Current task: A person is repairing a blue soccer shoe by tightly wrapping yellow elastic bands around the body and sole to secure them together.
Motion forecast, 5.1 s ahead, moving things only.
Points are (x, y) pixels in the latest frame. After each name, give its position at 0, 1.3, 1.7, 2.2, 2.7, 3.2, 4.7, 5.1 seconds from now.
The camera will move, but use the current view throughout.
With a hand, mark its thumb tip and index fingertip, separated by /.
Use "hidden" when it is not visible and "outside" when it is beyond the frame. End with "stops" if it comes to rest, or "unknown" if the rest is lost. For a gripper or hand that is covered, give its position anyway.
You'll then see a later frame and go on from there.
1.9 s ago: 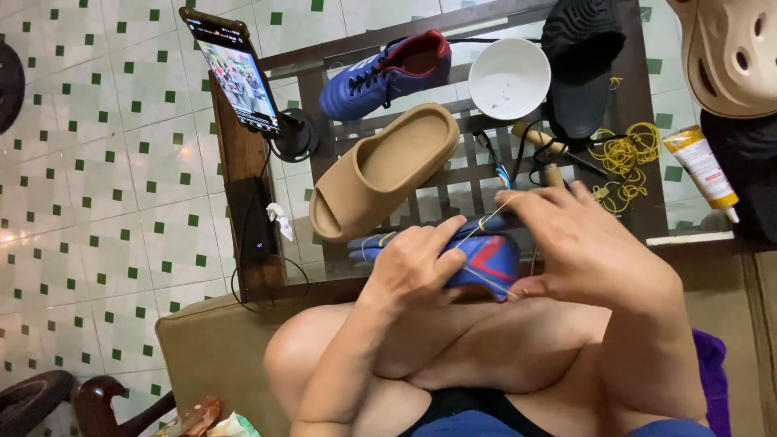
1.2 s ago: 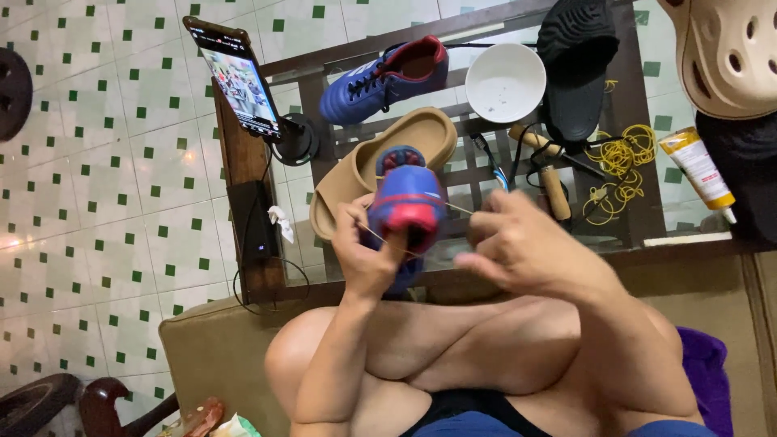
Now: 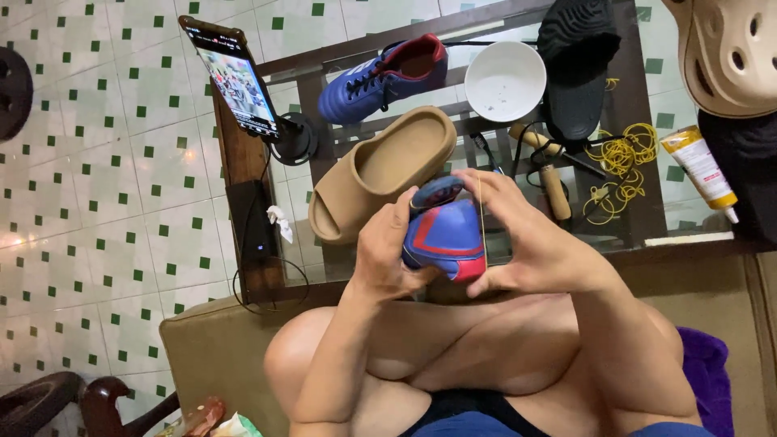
blue soccer shoe with red lining: (439, 237) (435, 252) (428, 253) (452, 231) (462, 217) (456, 226) (445, 248) (468, 226)
yellow rubber band: (481, 225) (480, 249) (457, 255) (424, 237) (437, 227) (441, 225) (449, 227) (464, 195)
left hand: (459, 258)/(414, 186) (440, 261)/(453, 210) (468, 271)/(452, 212) (469, 260)/(417, 201) (454, 244)/(431, 209) (473, 271)/(434, 190) (449, 271)/(445, 206) (458, 265)/(414, 195)
right hand: (465, 305)/(456, 171) (476, 309)/(469, 214) (462, 288)/(456, 217) (451, 289)/(444, 181) (466, 227)/(465, 162) (463, 237)/(471, 141) (484, 284)/(467, 150) (499, 185)/(472, 150)

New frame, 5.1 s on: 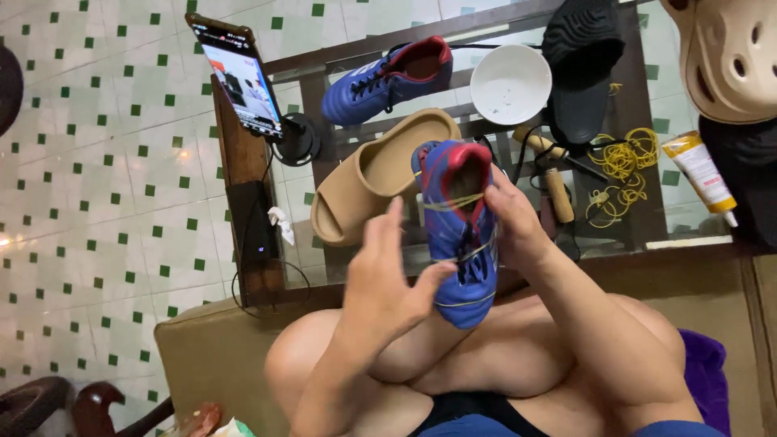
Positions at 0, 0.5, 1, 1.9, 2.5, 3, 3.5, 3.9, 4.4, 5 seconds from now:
blue soccer shoe with red lining: (460, 233) (452, 197) (463, 199) (430, 231) (434, 229) (417, 226) (413, 224) stops
yellow rubber band: (455, 203) (454, 155) (467, 157) (421, 217) (433, 202) (415, 202) (408, 188) (399, 186) stops
right hand: (490, 192)/(462, 158) (492, 151)/(464, 121) (515, 157)/(475, 139) (451, 199)/(439, 158) (459, 188)/(450, 154) (454, 193)/(443, 158) (595, 166)/(601, 156) (601, 164)/(598, 153) (612, 146)/(619, 135) (629, 123)/(633, 116)

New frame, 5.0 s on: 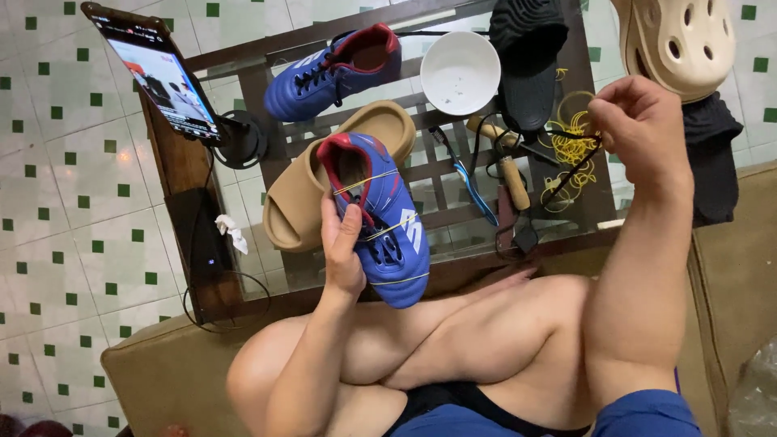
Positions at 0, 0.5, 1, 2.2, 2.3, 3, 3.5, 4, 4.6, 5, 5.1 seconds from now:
blue soccer shoe with red lining: (380, 218) (376, 215) (377, 215) (438, 212) (436, 216) (392, 250) (394, 214) (365, 212) (384, 197) (421, 209) (420, 209)
yellow rubber band: (368, 180) (365, 176) (365, 176) hidden hidden (447, 230) (394, 208) (361, 176) hidden hidden hidden
yellow rubber band: (575, 109) (559, 98) (620, 89) (443, 194) (436, 197) (434, 246) (394, 242) (451, 219) (466, 213) (470, 201) (470, 200)
black shoelace: (573, 170) hidden hidden (564, 125) stops
left hand: (354, 210)/(348, 172) (350, 205)/(344, 169) (351, 205)/(344, 169) (424, 252)/(440, 221) (433, 250)/(445, 228) (400, 261)/(380, 270) (387, 236)/(352, 243) (373, 223)/(339, 177) (396, 231)/(364, 205) (379, 213)/(387, 192) (377, 215)/(389, 193)
right hand: (592, 109)/(595, 101) (572, 114)/(578, 114) (658, 91)/(662, 87) (455, 257)/(456, 193) (449, 268)/(441, 203) (480, 312)/(448, 195) (426, 257)/(439, 250) (562, 232)/(549, 256) (471, 264)/(450, 134) (441, 272)/(445, 154) (439, 273)/(446, 159)

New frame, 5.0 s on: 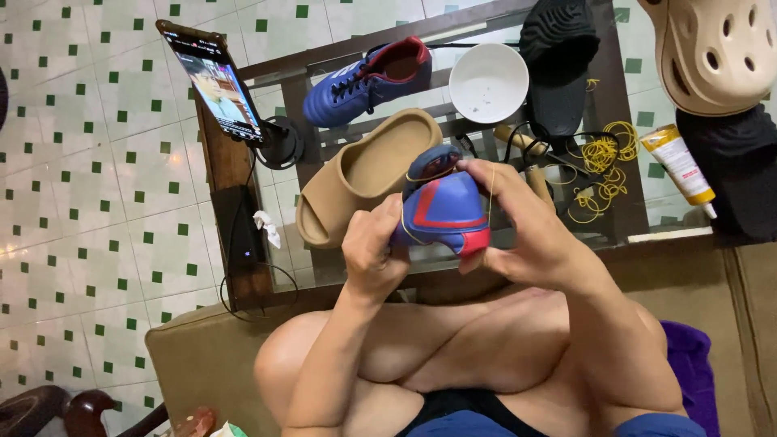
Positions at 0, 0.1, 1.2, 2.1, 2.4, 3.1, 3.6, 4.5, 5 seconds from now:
blue soccer shoe with red lining: (439, 212) (438, 212) (448, 209) (412, 246) (426, 235) (451, 212) (439, 186) (441, 183) (423, 203)
yellow rubber band: hidden hidden hidden hidden hidden hidden (439, 182) (437, 181) (423, 165)
yellow rubber band: (489, 206) (489, 206) (462, 203) (446, 223) (441, 229) (433, 217) (428, 208) (431, 207) (421, 199)
left hand: (399, 215)/(407, 195) (397, 217)/(409, 195) (403, 229)/(418, 191) (441, 254)/(466, 224) (441, 250)/(442, 192) (411, 243)/(421, 208) (421, 238)/(409, 203) (427, 237)/(410, 198) (430, 232)/(404, 183)
right hand: (457, 276)/(466, 159) (455, 276)/(466, 164) (445, 235)/(459, 171) (468, 256)/(452, 202) (437, 239)/(460, 199) (434, 253)/(431, 217) (437, 236)/(472, 150) (441, 207)/(443, 211) (456, 189)/(444, 159)

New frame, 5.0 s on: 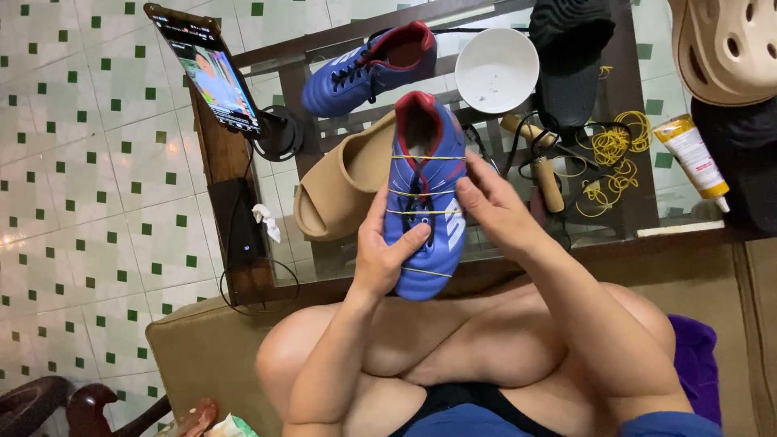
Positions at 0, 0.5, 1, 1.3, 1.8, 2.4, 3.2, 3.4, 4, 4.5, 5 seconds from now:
blue soccer shoe with red lining: (427, 197) (422, 196) (420, 190) (416, 190) (395, 176) (499, 283) (411, 219) (411, 219) (424, 223) (446, 231) (435, 248)
yellow rubber band: (427, 158) (424, 160) (420, 156) (416, 156) (379, 156) (396, 207) (419, 276) (418, 275) (428, 270) (428, 285) (412, 285)
yellow rubber band: (425, 193) (421, 196) (420, 192) (416, 191) (403, 185) (412, 212) (425, 248) (425, 246) (435, 237) hidden hidden
yellow rubber band: hidden hidden hidden hidden hidden hidden hidden hidden (579, 116) (548, 164) (480, 237)
left hand: (434, 227)/(407, 176) (412, 215)/(412, 184) (366, 198)/(398, 209) (374, 199)/(400, 207) (362, 221)/(360, 186) (488, 316)/(482, 246) (429, 224)/(404, 202) (424, 221)/(402, 195) (425, 228)/(412, 190) (437, 248)/(422, 190) (443, 263)/(451, 249)
right hand: (462, 183)/(449, 150) (459, 186)/(442, 155) (463, 176)/(436, 151) (459, 186)/(436, 158) (457, 218)/(433, 192) (524, 273)/(490, 259) (571, 164)/(577, 151) (584, 162)/(584, 157) (582, 136)/(584, 134) (554, 189)/(518, 145) (500, 272)/(480, 191)

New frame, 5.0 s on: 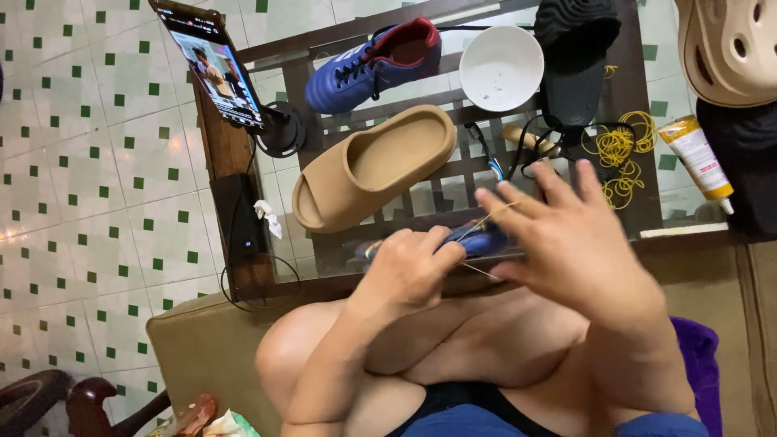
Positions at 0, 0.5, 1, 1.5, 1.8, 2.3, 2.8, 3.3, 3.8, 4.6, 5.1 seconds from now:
blue soccer shoe with red lining: (437, 246) (413, 221) (407, 205) (445, 221) (429, 241) (442, 240) (446, 250) (438, 254) (440, 242) (438, 243) (427, 217)
yellow rubber band: (413, 284) (396, 283) (422, 265) (385, 242) (362, 228) hidden hidden hidden hidden hidden (418, 273)
yellow rubber band: (483, 237) (456, 231) (464, 185) (524, 206) (483, 235) (434, 236) (449, 242) (441, 247) (450, 224) (435, 210) (427, 202)
left hand: (445, 262)/(454, 248) (402, 235)/(362, 215) (403, 211)/(379, 179) (427, 232)/(431, 216) (443, 251)/(464, 234) (437, 260)/(423, 196) (447, 273)/(436, 207) (447, 273)/(436, 210) (446, 264)/(434, 214) (446, 254)/(438, 226) (421, 226)/(389, 184)
right hand: (502, 272)/(483, 190) (519, 244)/(522, 248) (567, 172)/(524, 121) (514, 255)/(480, 181) (492, 282)/(470, 227) (464, 255)/(457, 207) (461, 253)/(453, 228) (448, 263)/(443, 231) (453, 241)/(447, 204) (443, 231)/(441, 207) (488, 191)/(472, 149)

